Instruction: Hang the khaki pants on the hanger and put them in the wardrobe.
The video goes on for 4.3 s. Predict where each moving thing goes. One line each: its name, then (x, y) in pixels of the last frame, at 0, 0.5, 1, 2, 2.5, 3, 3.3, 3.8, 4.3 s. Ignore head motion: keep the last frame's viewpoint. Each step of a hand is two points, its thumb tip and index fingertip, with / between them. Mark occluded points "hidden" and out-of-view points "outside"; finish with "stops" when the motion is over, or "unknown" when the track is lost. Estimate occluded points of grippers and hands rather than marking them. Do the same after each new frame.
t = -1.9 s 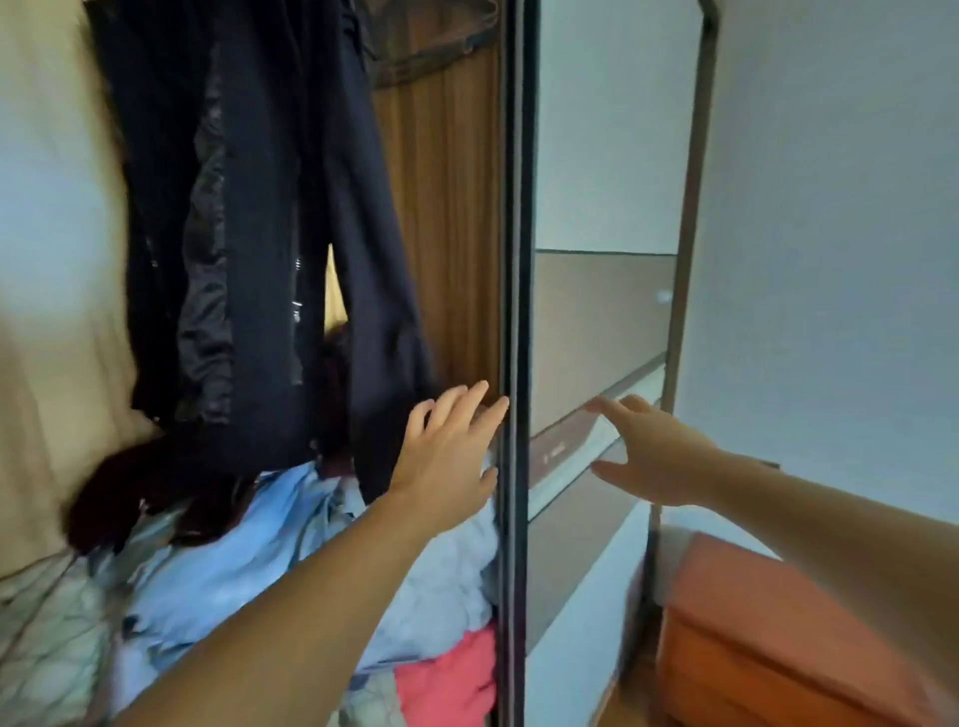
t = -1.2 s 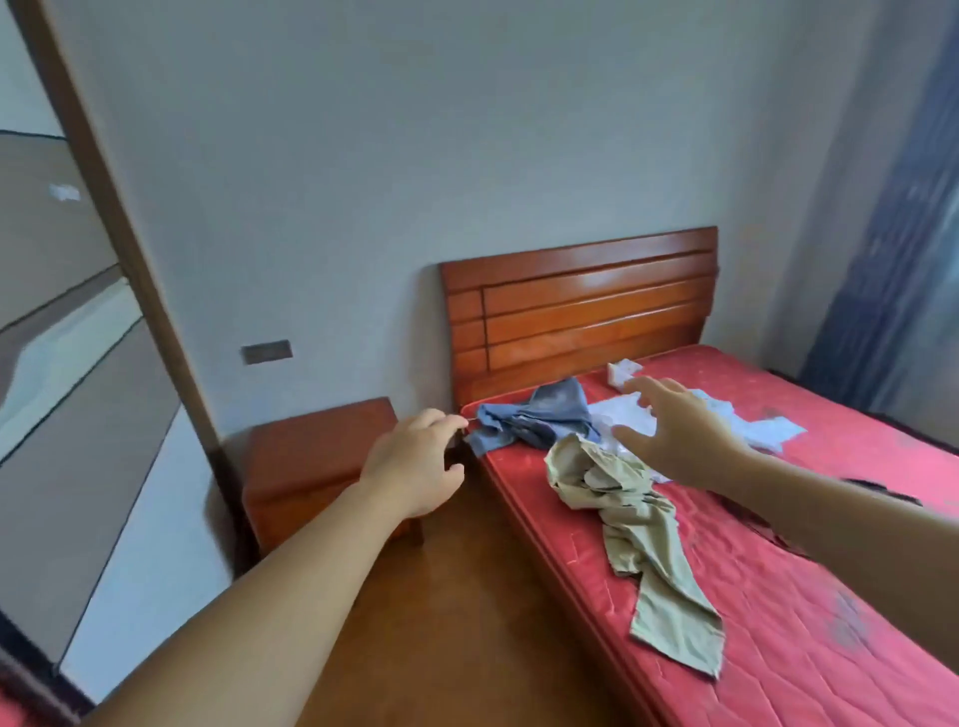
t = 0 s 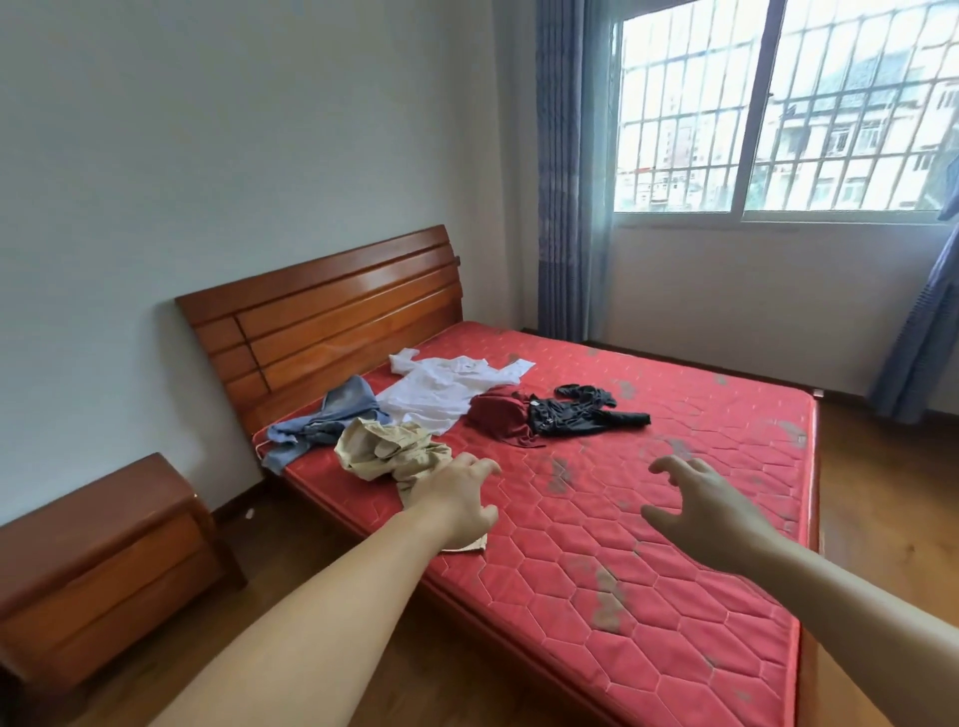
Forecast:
khaki pants: (408, 457) (408, 457) (408, 457) (408, 457) (397, 456) (391, 418) (401, 361) (461, 282) (560, 313)
left hand: (496, 502)/(501, 462) (422, 460)/(425, 434) (355, 421)/(357, 405) (343, 410)/(345, 406) (345, 451)/(338, 451) (342, 408)/(352, 409) (366, 334)/(373, 334) (473, 188)/(480, 188) (504, 211)/(540, 166)
right hand: (638, 505)/(646, 463) (512, 445)/(518, 417) (413, 402)/(421, 383) (377, 400)/(387, 397) (388, 436)/(393, 436) (408, 375)/(409, 381) (420, 316)/(438, 317) (462, 208)/(484, 188) (536, 166)/(540, 172)

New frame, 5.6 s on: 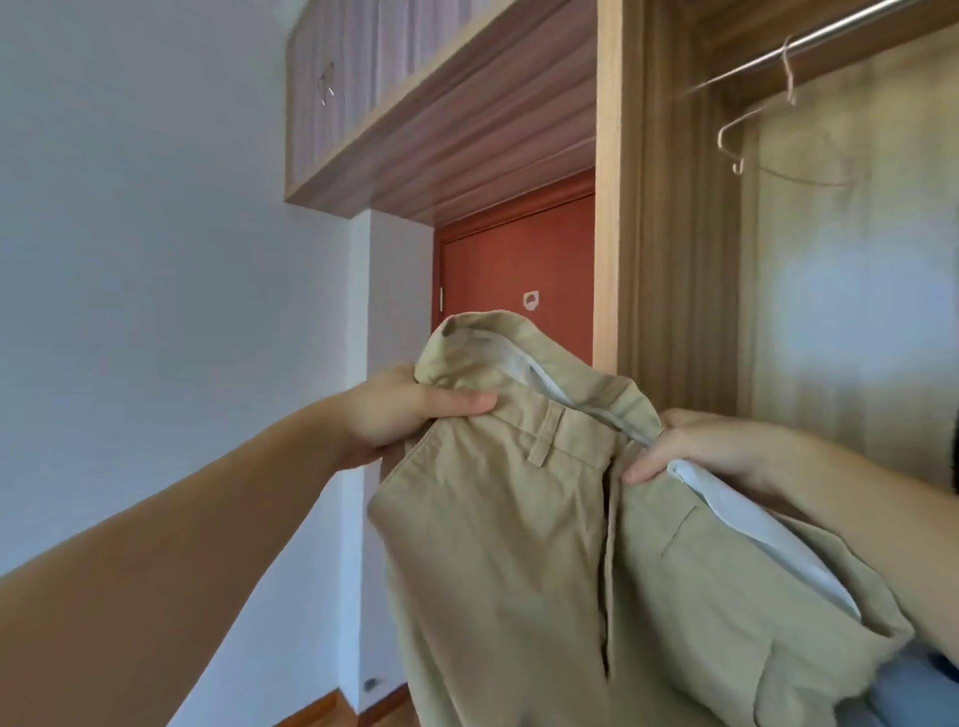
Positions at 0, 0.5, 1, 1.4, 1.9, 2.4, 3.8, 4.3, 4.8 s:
khaki pants: (584, 555) (727, 398) (735, 318) (717, 288) (749, 282) (755, 295) outside outside (906, 624)
pink wire hanger: (787, 138) (787, 138) (787, 138) (763, 146) (790, 97) (914, 177) outside outside outside
left hand: (499, 405)/(494, 397) (672, 272)/(673, 287) (703, 207)/(697, 225) (717, 199)/(706, 212) (741, 195)/(726, 205) (748, 199)/(729, 216) outside outside (921, 328)/(920, 383)
right hand: (624, 491)/(616, 480) (777, 361)/(802, 359) (749, 226)/(758, 248) (706, 128)/(712, 140) (766, 118)/(769, 120) (868, 169)/(871, 177) outside outside outside

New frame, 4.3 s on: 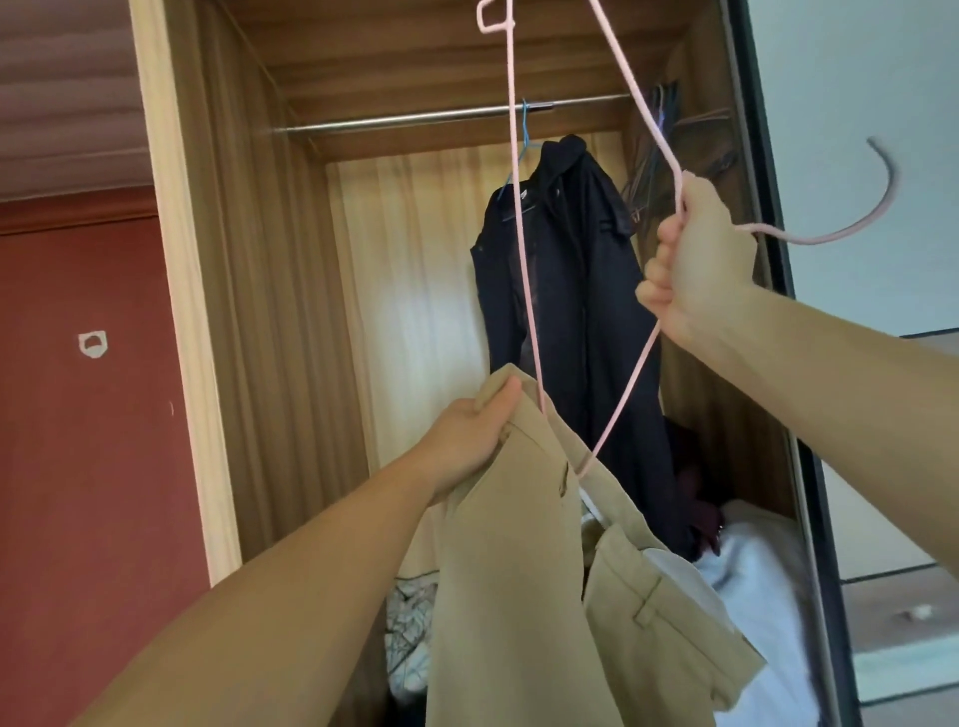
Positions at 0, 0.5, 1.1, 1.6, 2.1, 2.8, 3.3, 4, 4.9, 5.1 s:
khaki pants: (547, 585) (488, 590) (466, 593) (496, 607) (532, 602) (563, 605) (624, 639) (511, 578) (511, 535) (509, 538)
pink wire hanger: (614, 232) (591, 426) (549, 453) (626, 451) (630, 458) (643, 444) (623, 413) (482, 360) (446, 331) (449, 334)
left hand: (516, 366)/(526, 419) (460, 360)/(467, 401) (398, 329)/(419, 361) (361, 346)/(385, 391) (377, 368)/(393, 417) (359, 407)/(388, 449) (459, 422)/(434, 488) (346, 351)/(345, 395) (326, 358)/(346, 380) (333, 354)/(351, 377)
right hand: (673, 188)/(672, 231) (634, 396)/(666, 433) (586, 452)/(616, 507) (622, 416)/(676, 482) (591, 429)/(674, 474) (586, 420)/(679, 449) (567, 376)/(618, 410) (740, 473)/(694, 446) (714, 328)/(683, 362) (717, 335)/(694, 356)

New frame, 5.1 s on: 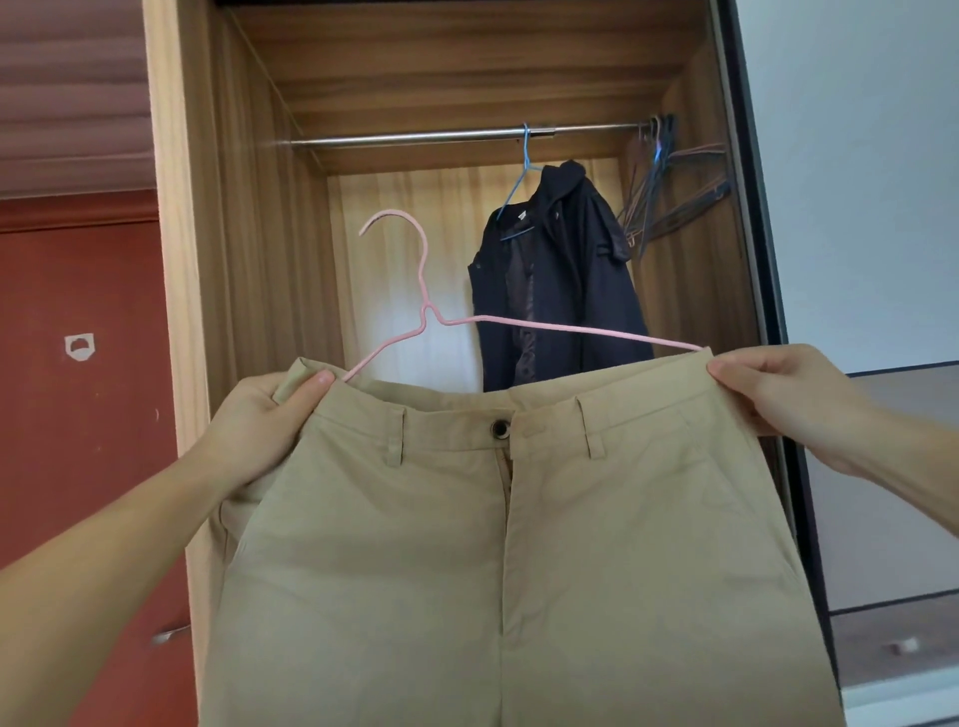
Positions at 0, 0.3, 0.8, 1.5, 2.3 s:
khaki pants: (502, 562) (490, 562) (436, 595) (372, 615) (438, 635)
pink wire hanger: (447, 352) (454, 356) (438, 393) (495, 401) (466, 458)
left hand: (331, 369)/(347, 392) (337, 370)/(349, 400) (322, 389)/(330, 419) (379, 373)/(377, 410) (368, 445)/(337, 476)
right hand: (712, 364)/(689, 383) (709, 386)/(697, 403) (644, 484)/(627, 447) (572, 635)/(540, 605) (609, 435)/(606, 443)

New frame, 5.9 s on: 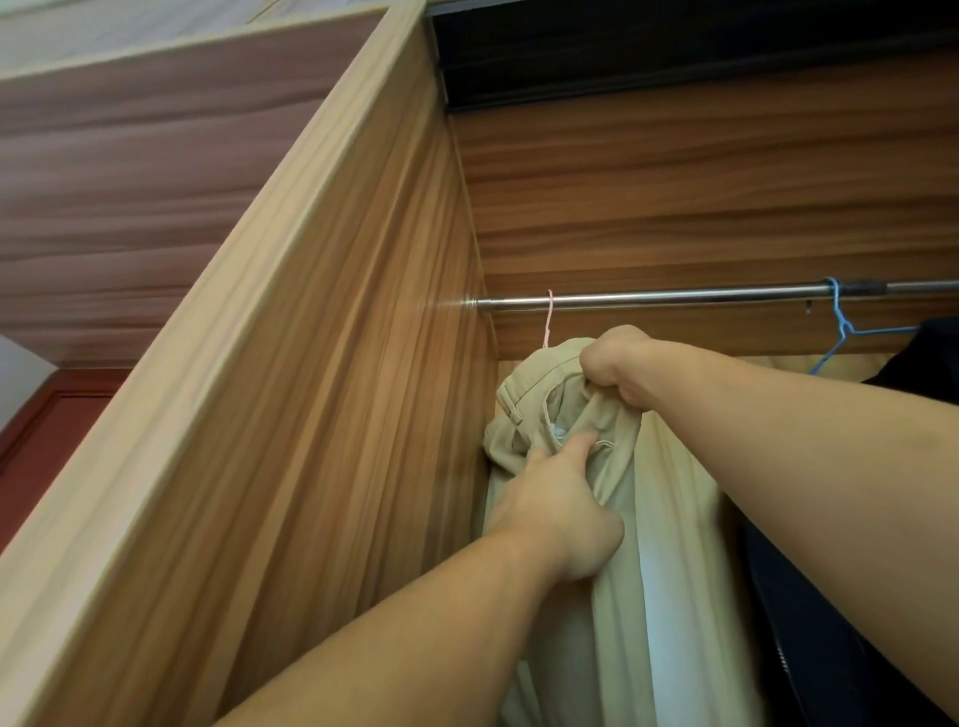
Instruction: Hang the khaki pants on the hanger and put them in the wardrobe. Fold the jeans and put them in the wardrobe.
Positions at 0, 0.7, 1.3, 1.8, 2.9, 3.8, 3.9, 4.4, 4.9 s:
khaki pants: (587, 510) (621, 574) (619, 682) outside hidden hidden hidden hidden hidden
pink wire hanger: (548, 333) (563, 308) (559, 300) hidden hidden hidden hidden hidden hidden
left hand: (603, 507)/(600, 421) (651, 492)/(568, 375) (668, 570)/(555, 414) outside/(538, 515) unknown
right hand: (597, 379)/(593, 371) (580, 327)/(595, 338) (541, 352)/(618, 351) (599, 531)/(723, 534) unknown

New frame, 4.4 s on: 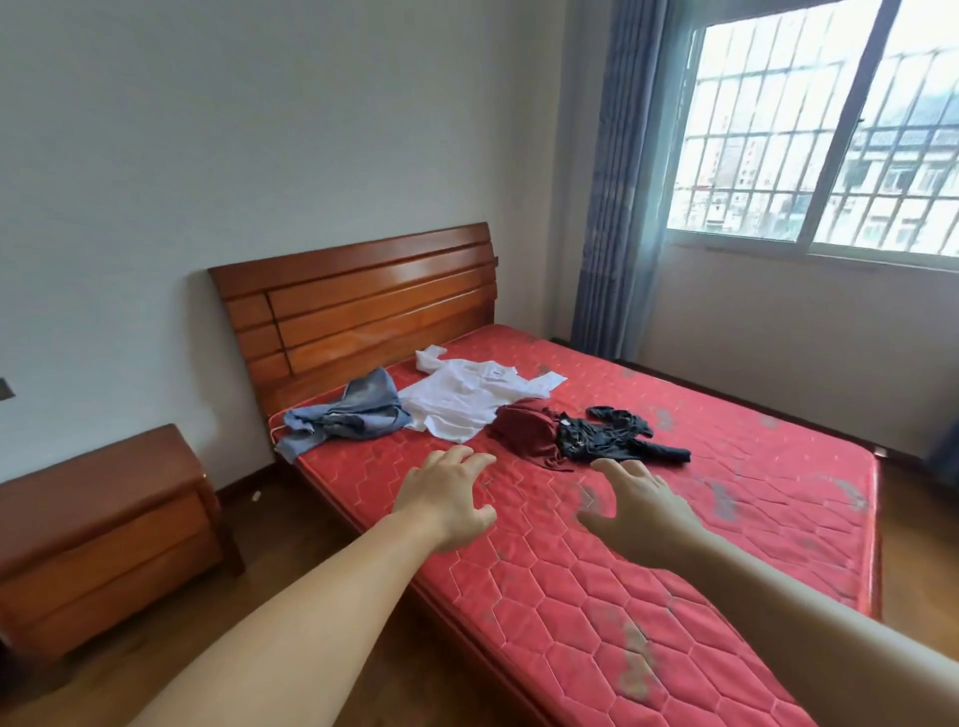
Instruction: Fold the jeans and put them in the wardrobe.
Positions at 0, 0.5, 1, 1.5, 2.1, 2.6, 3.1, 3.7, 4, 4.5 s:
blue jeans: (348, 414) (348, 414) (348, 414) (348, 414) (348, 414) (348, 414) (357, 406) (359, 357) (410, 320) (464, 308)
left hand: (495, 502)/(495, 448) (402, 400)/(405, 371) (413, 331)/(414, 316) (374, 332)/(375, 321) (341, 345)/(342, 339) (336, 386)/(335, 383) (336, 411)/(327, 421) (358, 346)/(357, 346) (396, 269)/(407, 283) (442, 289)/(438, 296)
right hand: (575, 506)/(590, 455) (460, 389)/(476, 358) (460, 324)/(474, 307) (411, 321)/(423, 312) (379, 336)/(389, 332) (356, 381)/(367, 382) (357, 418)/(358, 418) (370, 354)/(368, 363) (407, 336)/(427, 340) (471, 273)/(469, 275)

